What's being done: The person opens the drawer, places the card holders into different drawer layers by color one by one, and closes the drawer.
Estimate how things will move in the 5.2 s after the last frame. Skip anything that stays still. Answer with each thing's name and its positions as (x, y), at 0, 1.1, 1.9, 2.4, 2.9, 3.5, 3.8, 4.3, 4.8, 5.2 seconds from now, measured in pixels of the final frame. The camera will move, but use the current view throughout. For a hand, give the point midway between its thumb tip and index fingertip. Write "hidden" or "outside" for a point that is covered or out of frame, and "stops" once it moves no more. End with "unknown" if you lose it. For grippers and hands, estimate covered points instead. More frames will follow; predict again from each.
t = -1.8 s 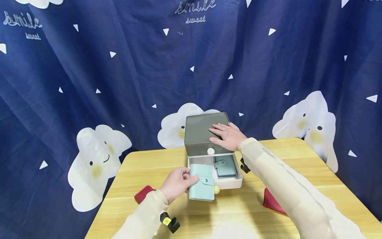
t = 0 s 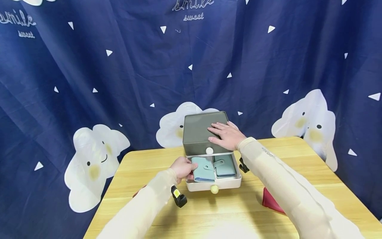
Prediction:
left hand: (197, 168) (198, 168) (197, 169) (197, 171) (201, 169) (203, 160) (201, 163) (206, 178) (213, 195) (212, 201)

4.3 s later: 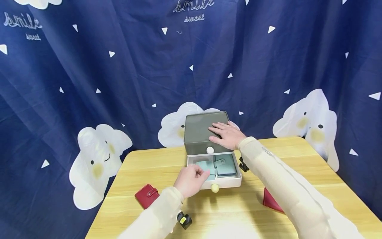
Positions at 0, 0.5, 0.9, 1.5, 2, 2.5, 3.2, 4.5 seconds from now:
left hand: (207, 176) (213, 194) (212, 199) (212, 197) (216, 194) (218, 192) (218, 190) (216, 182)

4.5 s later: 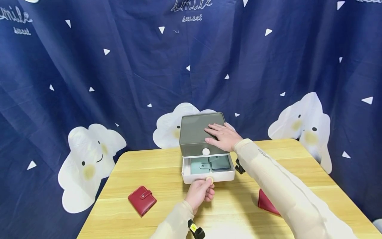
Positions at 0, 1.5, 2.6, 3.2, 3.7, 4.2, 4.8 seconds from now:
white drawer with yellow knob: (208, 171) (206, 165) (205, 162) stops
left hand: (213, 184) (209, 174) (207, 169) (207, 169) (206, 175) (204, 180) (208, 178)

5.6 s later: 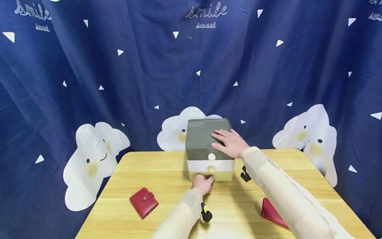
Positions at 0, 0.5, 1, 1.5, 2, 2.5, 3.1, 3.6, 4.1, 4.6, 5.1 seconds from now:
yellow drawer with gray knob: (211, 177) (211, 176) (211, 178) (212, 179) (212, 181) (212, 183) (213, 185) (214, 187) (214, 189) stops
left hand: (213, 182) (213, 183) (213, 185) (214, 188) (214, 192) (215, 197) (217, 201) (217, 205) (218, 208) (218, 210) (219, 212)

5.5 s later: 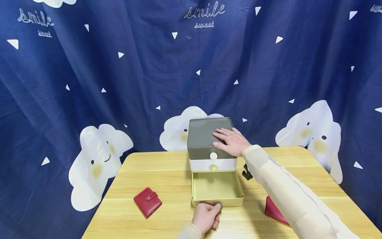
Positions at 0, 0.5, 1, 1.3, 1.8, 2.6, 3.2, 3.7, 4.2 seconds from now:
left hand: (220, 212) (217, 211) (213, 201) (210, 194) (205, 174) (206, 142) (209, 138) stops

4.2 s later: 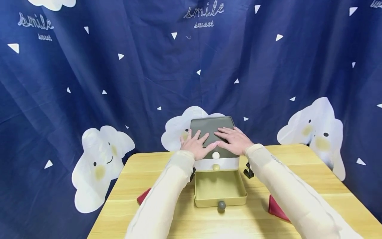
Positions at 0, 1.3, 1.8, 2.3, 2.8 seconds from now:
right hand: (215, 138) (234, 141) (246, 146) (266, 161) (280, 186)

